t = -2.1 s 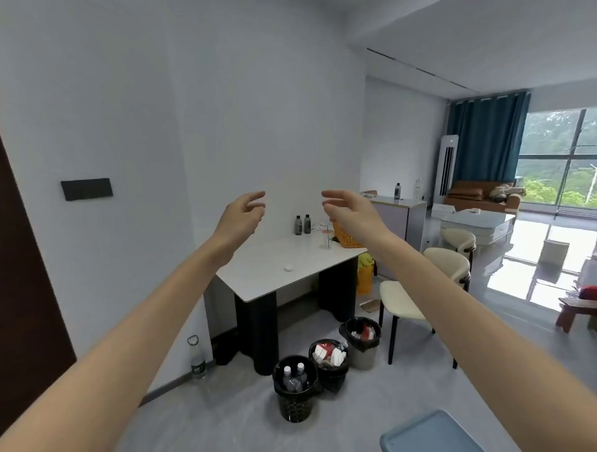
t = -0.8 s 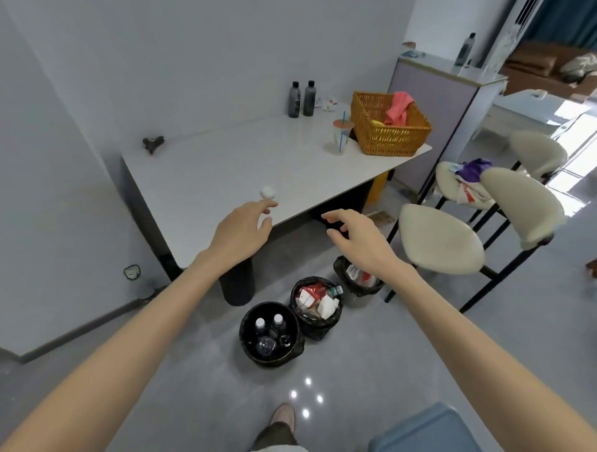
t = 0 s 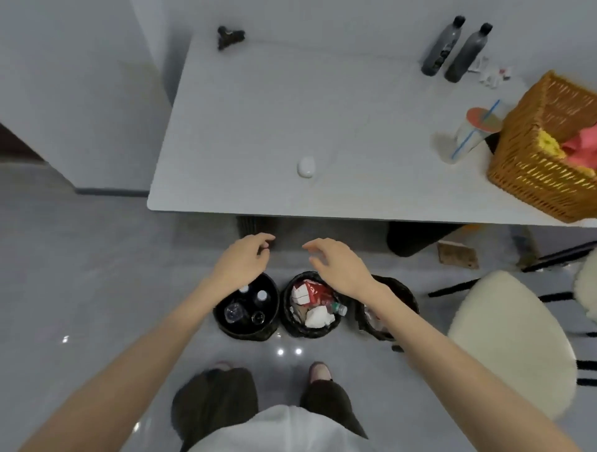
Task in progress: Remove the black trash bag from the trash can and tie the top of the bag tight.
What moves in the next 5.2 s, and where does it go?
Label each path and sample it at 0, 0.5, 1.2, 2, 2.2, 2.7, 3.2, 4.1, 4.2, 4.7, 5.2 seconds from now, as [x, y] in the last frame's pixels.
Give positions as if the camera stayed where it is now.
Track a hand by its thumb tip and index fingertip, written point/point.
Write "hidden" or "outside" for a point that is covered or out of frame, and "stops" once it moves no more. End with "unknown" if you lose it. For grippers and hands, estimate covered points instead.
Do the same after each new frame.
black trash bag with bottles: [247, 310] [247, 310] [247, 310] [246, 298] [247, 291] [248, 288] [246, 304] [244, 308] [243, 310] [246, 303] [246, 302]
black trash can with gold rim: [249, 317] [249, 317] [249, 317] [249, 317] [248, 294] [250, 292] [247, 308] [244, 325] [244, 326] [246, 315] [246, 310]
left hand: [265, 245]/[275, 232] [228, 286]/[233, 274] [232, 305]/[234, 293] [217, 328]/[218, 317] [223, 326]/[221, 315] [231, 318]/[232, 316] [223, 339]/[221, 340] [224, 344]/[224, 345] [221, 338]/[223, 341] [219, 314]/[211, 318] [209, 312]/[214, 319]
right hand: [312, 258]/[305, 246] [274, 285]/[268, 277] [263, 305]/[259, 296] [256, 325]/[250, 316] [257, 322]/[250, 311] [255, 316]/[249, 311] [253, 337]/[247, 330] [271, 331]/[269, 327] [266, 332]/[262, 328] [274, 308]/[280, 304] [280, 300]/[276, 307]

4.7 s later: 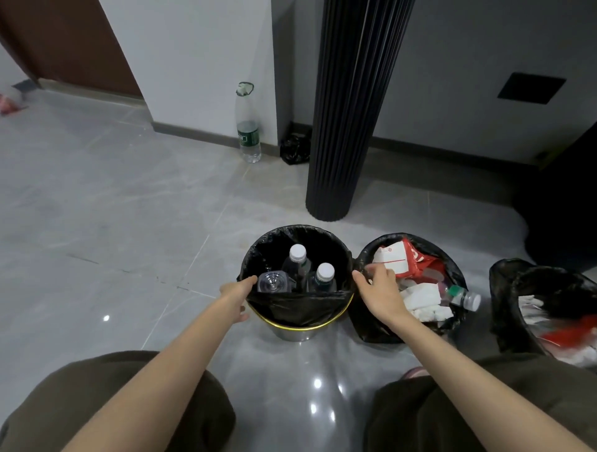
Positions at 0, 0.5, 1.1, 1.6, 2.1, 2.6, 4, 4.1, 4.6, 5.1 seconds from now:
black trash bag with bottles: [298, 278] [298, 279] [308, 286] [302, 298] [298, 301] [297, 295] [292, 285] [290, 283] [309, 235] [342, 187]
black trash can with gold rim: [298, 296] [297, 292] [299, 286] [298, 281] [298, 281] [298, 281] [298, 281] [299, 281] [294, 265] [291, 223]
left hand: [257, 274]/[242, 287] [240, 278]/[246, 291] [240, 263]/[260, 251] [254, 290]/[249, 273] [271, 280]/[264, 288] [275, 307]/[261, 300] [256, 301]/[251, 314] [265, 305]/[267, 321] [271, 287]/[278, 295] [284, 251]/[294, 246]
right hand: [355, 272]/[362, 271] [359, 272]/[353, 281] [360, 260]/[351, 259] [346, 293]/[347, 278] [304, 297]/[310, 289] [324, 308]/[323, 272] [322, 284]/[313, 273] [318, 277]/[310, 265] [351, 207]/[344, 200] [397, 166]/[386, 155]

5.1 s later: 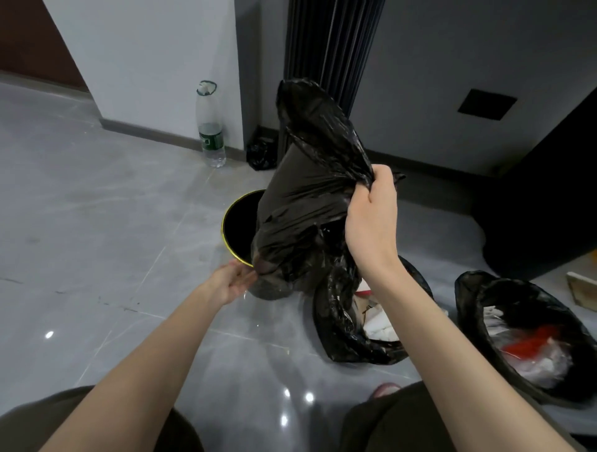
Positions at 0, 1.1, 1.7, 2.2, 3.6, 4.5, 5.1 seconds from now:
black trash bag with bottles: [306, 205] [256, 403] [240, 427] [246, 433] [259, 449] [278, 446] [280, 448]
black trash can with gold rim: [254, 239] [271, 242] stops
left hand: [246, 269]/[256, 264] [250, 325]/[252, 306] [180, 356]/[195, 338] [184, 338]/[188, 323] [183, 344]/[195, 340] [209, 401]/[241, 350] [221, 370]/[234, 373]
right hand: [365, 184]/[353, 171] [286, 324]/[274, 314] [255, 397]/[269, 368] outside/[294, 425] [190, 432]/[221, 349] [236, 386]/[236, 372] [233, 385]/[234, 370]

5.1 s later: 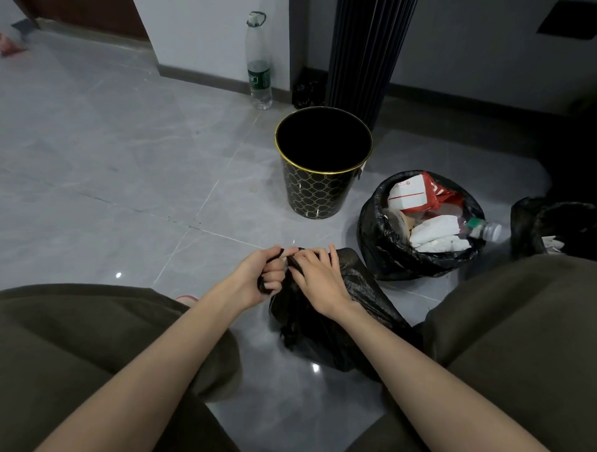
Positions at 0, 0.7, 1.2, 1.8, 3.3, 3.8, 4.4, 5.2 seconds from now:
left hand: [281, 248]/[294, 249] [285, 256]/[291, 259] [278, 284]/[281, 249] [295, 259]/[304, 267] [297, 258]/[306, 264] [297, 265]/[287, 271] [259, 267]/[276, 259] [304, 235]/[312, 231]
right hand: [290, 266]/[290, 258] [290, 278]/[294, 272] [301, 278]/[302, 278] [296, 285]/[302, 275] [304, 278]/[305, 282] [310, 275]/[313, 284] [305, 278]/[307, 286] [316, 312]/[334, 247]

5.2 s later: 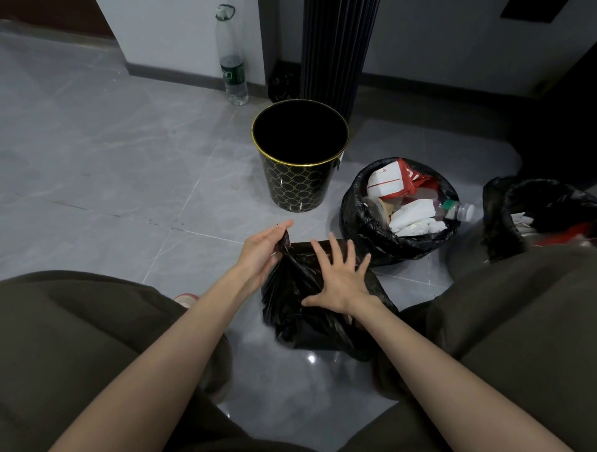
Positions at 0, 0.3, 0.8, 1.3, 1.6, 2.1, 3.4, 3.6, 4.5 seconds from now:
black trash bag with bottles: [315, 303] [318, 290] [320, 291] [302, 294] [302, 289] [340, 281] [451, 329] stops
left hand: [284, 227]/[293, 223] [287, 222]/[299, 219] [353, 299]/[347, 233] [340, 275]/[331, 273] [336, 272]/[329, 266] [380, 273]/[377, 267] [490, 340]/[480, 327] [486, 339]/[473, 327] [486, 332]/[478, 326]
right hand: [302, 301]/[315, 237] [366, 301]/[379, 252] [360, 261]/[362, 273] [349, 255]/[342, 261] [376, 252]/[362, 246] [389, 262]/[392, 272] [514, 333]/[509, 331] [510, 343]/[507, 364] [516, 330]/[507, 351]

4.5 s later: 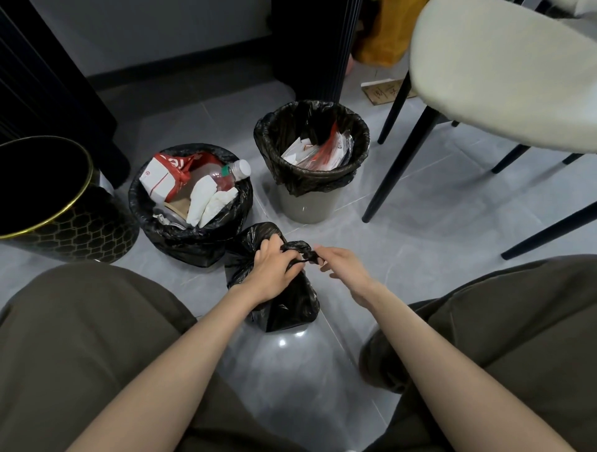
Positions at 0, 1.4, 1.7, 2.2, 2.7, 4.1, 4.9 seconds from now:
black trash bag with bottles: [274, 281] [291, 286] [292, 287] [294, 286] [297, 290] [296, 289] [294, 295]
left hand: [303, 260]/[299, 258] [275, 231]/[287, 240] [294, 253]/[297, 264] [301, 247]/[303, 261] [292, 254]/[299, 239] [260, 259]/[266, 253] [283, 264]/[278, 270]
right hand: [315, 245]/[318, 266] [317, 240]/[311, 244] [305, 249]/[302, 259] [315, 233]/[312, 248] [302, 249]/[292, 242] [334, 262]/[336, 261] [284, 271]/[295, 265]

